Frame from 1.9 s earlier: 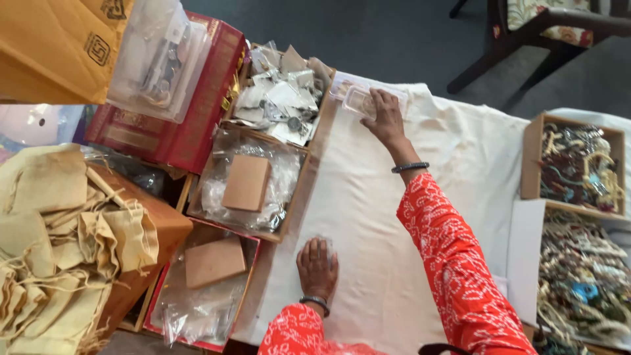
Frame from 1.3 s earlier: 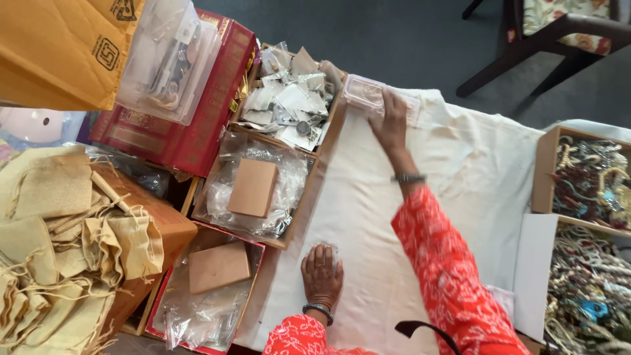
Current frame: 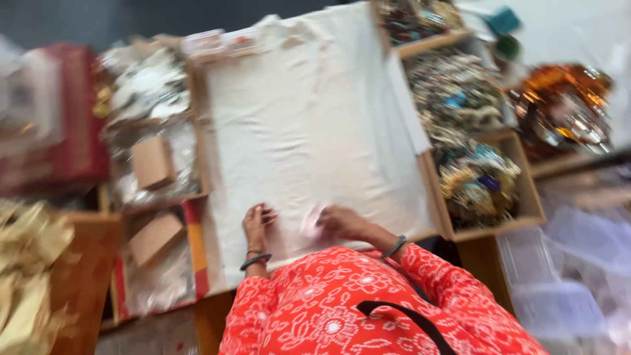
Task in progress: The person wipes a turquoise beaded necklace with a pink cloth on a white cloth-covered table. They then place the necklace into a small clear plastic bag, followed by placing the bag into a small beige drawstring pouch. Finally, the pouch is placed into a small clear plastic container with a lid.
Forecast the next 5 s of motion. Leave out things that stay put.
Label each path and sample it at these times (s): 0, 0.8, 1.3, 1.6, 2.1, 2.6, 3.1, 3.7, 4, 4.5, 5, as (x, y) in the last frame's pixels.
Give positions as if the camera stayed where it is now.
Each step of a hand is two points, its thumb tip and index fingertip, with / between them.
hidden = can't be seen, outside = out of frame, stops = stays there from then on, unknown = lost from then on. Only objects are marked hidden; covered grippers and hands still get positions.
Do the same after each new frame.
turquoise beaded necklace: (480, 155) (480, 155) (477, 142) (482, 139) (515, 121) (454, 116) (386, 111) (303, 156) (298, 168) (303, 155) (299, 157)
pink cloth: (314, 221) (385, 161) stops
left hand: (258, 207)/(263, 203) (258, 205)/(261, 200) (260, 206)/(263, 202) (260, 207)/(264, 201) (260, 207)/(264, 202) (259, 210)/(263, 205) (258, 210)/(263, 206) (254, 214)/(259, 210) (247, 221)/(247, 219) (261, 189)/(259, 188) (245, 176)/(250, 177)
right hand: (328, 227)/(319, 221) (460, 154)/(460, 151) (469, 151)/(473, 141) (487, 140)/(490, 138) (540, 105)/(540, 109) (469, 102)/(471, 101) (404, 99)/(408, 93) (366, 106)/(367, 101) (346, 167)/(345, 161) (321, 194)/(320, 191) (289, 184)/(285, 179)

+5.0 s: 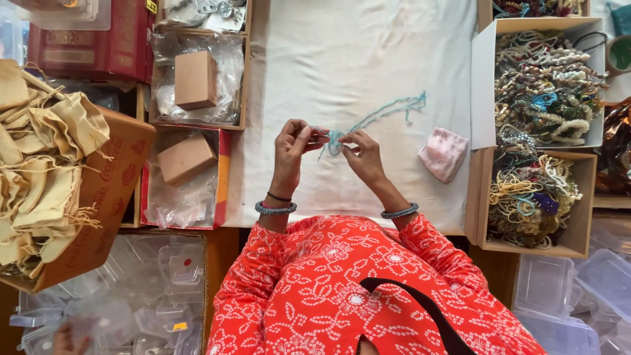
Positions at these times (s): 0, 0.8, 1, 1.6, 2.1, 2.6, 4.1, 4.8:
turquoise beaded necklace: (363, 122) (340, 134) (346, 134) (347, 122) (359, 122) (323, 101) (368, 112) (372, 129)
pink cloth: (444, 154) (444, 154) (444, 154) (444, 154) (444, 154) (444, 154) (311, 153) (351, 150)
left hand: (306, 127)/(309, 129) (329, 154)/(329, 145) (336, 150)/(334, 143) (312, 125)/(310, 121) (356, 99)/(356, 93) (224, 49)/(224, 43) (297, 167)/(293, 162) (285, 170)/(280, 170)
right hand: (342, 147)/(341, 141) (364, 157)/(362, 154) (366, 159)/(365, 156) (364, 158)/(364, 156) (341, 142)/(354, 102) (386, 137)/(385, 131) (327, 155)/(311, 147) (368, 147)/(354, 139)

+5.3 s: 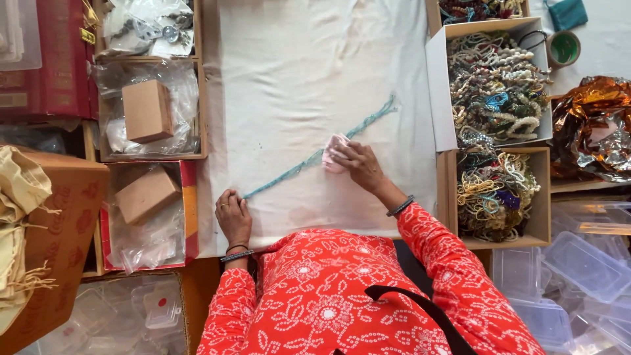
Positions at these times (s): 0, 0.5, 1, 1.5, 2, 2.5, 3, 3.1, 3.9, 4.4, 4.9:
turquoise beaded necklace: (314, 158) (316, 158) (327, 164) (356, 144) (343, 153) (336, 169) (336, 167) (332, 171) (346, 160) (332, 173) (344, 166)
pink cloth: (336, 154) (363, 128) (400, 148) (401, 147) (319, 186) (379, 125) (397, 123) (366, 134) (316, 190) (406, 145) (401, 160)
left hand: (244, 201)/(240, 201) (243, 202)/(239, 202) (255, 189)/(253, 184) (338, 156)/(326, 132) (308, 205)/(308, 194) (305, 207)/(306, 195) (305, 208)/(305, 196) (305, 207)/(304, 196) (306, 205)/(304, 200) (292, 201)/(287, 190) (345, 179)/(338, 162)
right hand: (361, 150)/(345, 144) (382, 132)/(373, 121) (401, 161)/(395, 146) (402, 162)/(398, 145) (338, 183)/(330, 176) (383, 141)/(377, 128) (393, 132)/(390, 121) (377, 146)/(370, 135) (340, 184)/(326, 181) (401, 153)/(406, 140) (402, 177)/(401, 158)

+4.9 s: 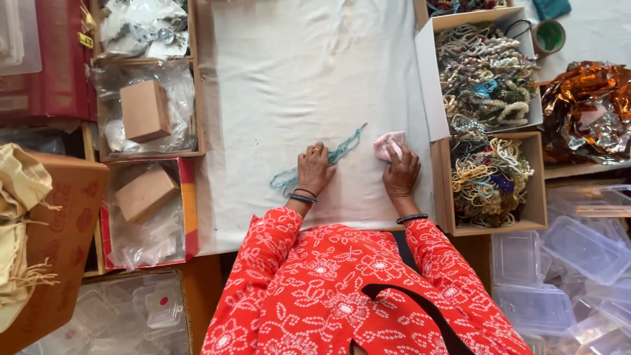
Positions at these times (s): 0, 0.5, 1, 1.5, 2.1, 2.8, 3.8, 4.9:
turquoise beaded necklace: (333, 156) (344, 148) (340, 135) (336, 135) (319, 153) (326, 148) (319, 161) (320, 158)
pink cloth: (388, 146) (390, 146) (390, 146) (389, 146) (331, 154) (307, 176) (355, 127) (388, 139)
left hand: (335, 168)/(327, 151) (338, 151)/(333, 149) (309, 170)/(311, 163) (347, 183)/(348, 152) (311, 202)/(306, 182) (304, 201)/(302, 186) (301, 200)/(301, 189) (313, 171)/(306, 167)
right hand: (391, 164)/(389, 146) (391, 164)/(389, 145) (390, 164)/(388, 145) (391, 164)/(388, 145) (339, 166)/(334, 159) (326, 170)/(310, 167) (358, 142)/(351, 131) (391, 153)/(386, 135)

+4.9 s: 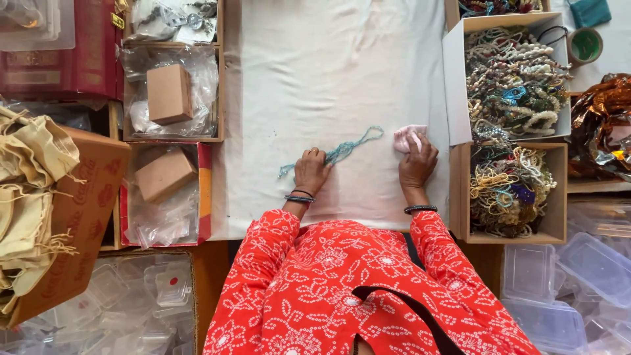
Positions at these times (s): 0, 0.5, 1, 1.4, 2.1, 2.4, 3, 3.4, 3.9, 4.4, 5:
turquoise beaded necklace: (338, 152) (333, 152) (420, 19) (371, 96) (341, 119) (332, 138) (348, 127) (339, 133) (339, 139) (316, 168) (316, 164)
pink cloth: (409, 138) (409, 137) (410, 136) (408, 136) (293, 172) (365, 99) (320, 150) (404, 127) (404, 126) (346, 125) (352, 132)
left hand: (330, 164)/(324, 160) (321, 149)/(319, 148) (406, 18)/(412, 12) (338, 107)/(341, 98) (279, 197)/(277, 193) (278, 196)/(275, 194) (266, 195)/(265, 190) (276, 166)/(272, 156) (314, 167)/(319, 159) (305, 189)/(302, 182) (306, 185)/(303, 180)
right hand: (411, 153)/(408, 134) (411, 153)/(407, 135) (411, 152)/(409, 134) (409, 151)/(407, 133) (304, 174)/(287, 174) (371, 110)/(361, 97) (333, 152)/(321, 145) (406, 141)/(400, 124) (403, 142)/(400, 124) (358, 125)/(348, 117) (367, 136)/(354, 127)

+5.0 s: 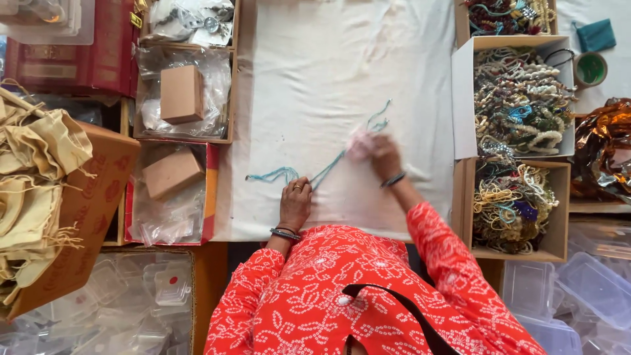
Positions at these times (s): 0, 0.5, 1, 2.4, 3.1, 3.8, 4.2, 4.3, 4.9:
turquoise beaded necklace: (323, 174) (323, 171) (326, 174) (326, 171) (325, 175) (327, 159) (258, 198) (258, 198) (368, 148)
pink cloth: (361, 144) (419, 148) (422, 151) (409, 150) (403, 128) (423, 148) (427, 151) (426, 152) (433, 158)
left hand: (312, 194)/(310, 189) (259, 176)/(257, 166) (251, 177)/(249, 173) (313, 193)/(305, 173) (298, 194)/(296, 184) (317, 161)/(313, 149) (372, 135)/(385, 129) (374, 134)/(383, 131) (370, 142)/(370, 138)
right hand: (375, 149)/(363, 139) (420, 161)/(415, 147) (423, 165)/(421, 150) (409, 162)/(409, 150) (406, 143)/(403, 133) (418, 163)/(423, 148) (420, 166)/(427, 151) (419, 167)/(427, 151) (412, 171)/(424, 151)

